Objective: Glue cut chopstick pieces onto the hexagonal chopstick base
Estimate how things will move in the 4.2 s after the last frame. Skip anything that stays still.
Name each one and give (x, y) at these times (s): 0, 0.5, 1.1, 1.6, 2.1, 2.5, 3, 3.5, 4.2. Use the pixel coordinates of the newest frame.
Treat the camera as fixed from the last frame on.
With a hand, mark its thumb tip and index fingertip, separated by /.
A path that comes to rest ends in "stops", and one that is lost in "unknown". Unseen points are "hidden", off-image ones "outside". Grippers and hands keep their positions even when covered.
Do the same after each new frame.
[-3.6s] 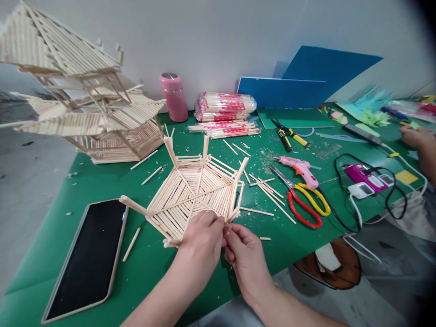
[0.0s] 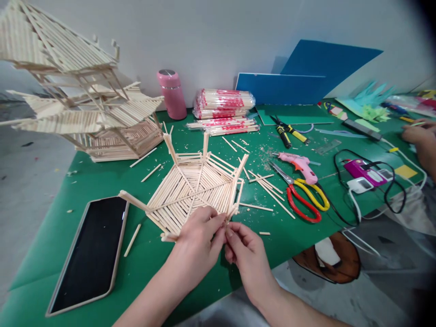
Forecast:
pink hot glue gun: (299, 163) (299, 163) (299, 163) (299, 161) (322, 189) (283, 234) (282, 232) (279, 232) (277, 236)
left hand: (209, 226)/(216, 224) (205, 234)/(212, 218) (203, 235)/(213, 219) (207, 235)/(212, 221) stops
right hand: (213, 228)/(209, 233) (214, 229)/(210, 230) (296, 201)/(298, 190) (287, 173)/(292, 171) (324, 217)/(319, 211) (282, 270)/(270, 247) (280, 268)/(271, 245) (278, 268)/(269, 243) (277, 272)/(267, 241)

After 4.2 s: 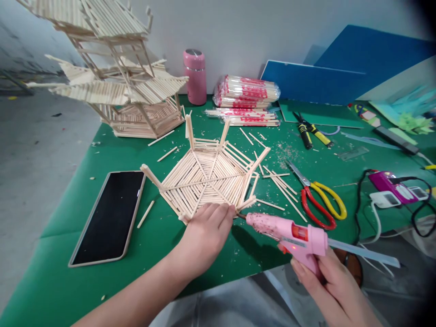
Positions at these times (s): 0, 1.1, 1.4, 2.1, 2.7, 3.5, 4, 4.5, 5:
pink hot glue gun: (295, 236) (292, 248) (295, 247) (294, 246) (296, 243) (294, 242) (290, 242) (296, 240) (295, 239)
right hand: (285, 272)/(278, 240) (283, 276)/(277, 254) (283, 274)/(278, 247) (283, 278)/(281, 256) (283, 276)/(282, 249) (282, 277)/(281, 251) (280, 275)/(282, 260) (283, 278)/(281, 248) (283, 275)/(283, 253)

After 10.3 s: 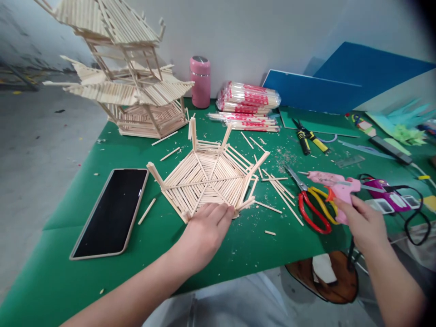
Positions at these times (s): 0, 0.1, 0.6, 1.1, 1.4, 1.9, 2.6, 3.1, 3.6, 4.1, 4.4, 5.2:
pink hot glue gun: (337, 184) (331, 182) (323, 185) stops
left hand: (215, 223)/(223, 213) (215, 224)/(222, 213) (216, 224)/(223, 213) (213, 225)/(222, 212) (214, 224)/(223, 210) (213, 224)/(222, 211) (213, 223)/(222, 211) (213, 224)/(221, 211) (214, 221)/(221, 209) (181, 243)/(182, 244) (178, 224)/(180, 213) (180, 220)/(184, 222)
right hand: (323, 198)/(320, 199) (318, 193)/(317, 196) (227, 232)/(223, 232) (217, 217)/(217, 222) (219, 215)/(218, 222) (219, 215)/(220, 226) stops

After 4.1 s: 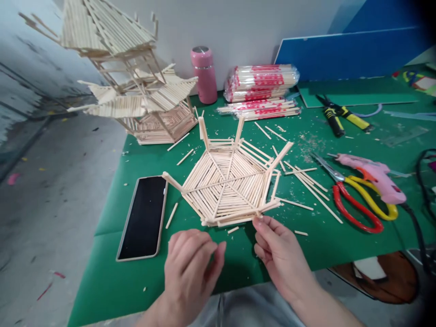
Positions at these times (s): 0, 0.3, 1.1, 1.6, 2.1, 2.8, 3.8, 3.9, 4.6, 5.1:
left hand: (206, 246)/(207, 250) (201, 227)/(201, 215) (202, 222)/(207, 225) stops
right hand: (242, 217)/(245, 226) (241, 218)/(246, 226) (241, 219)/(246, 228) (243, 217)/(248, 228) (238, 220)/(240, 226) (214, 223)/(217, 231) (214, 223)/(218, 235) (214, 223)/(218, 234) (215, 223)/(219, 235) (214, 223)/(213, 232)

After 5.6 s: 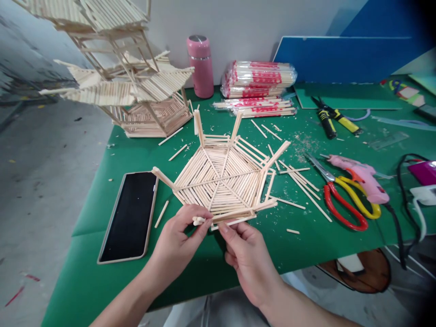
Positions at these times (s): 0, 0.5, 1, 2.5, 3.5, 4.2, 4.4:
cut chopstick piece: (232, 222) (233, 221) (234, 220) (218, 231) (223, 232) (240, 231) (237, 230)
left hand: (196, 221)/(199, 225) (196, 222)/(198, 227) (195, 222)/(198, 226) (207, 239)/(207, 236) (208, 251)/(211, 244) (211, 257)/(217, 249) (202, 250)/(206, 242)
right hand: (208, 222)/(205, 229) (207, 224)/(207, 230) (210, 224)/(213, 233) (214, 246)/(207, 234) (215, 247)/(209, 251) (281, 232)/(271, 242) (265, 223)/(261, 221)

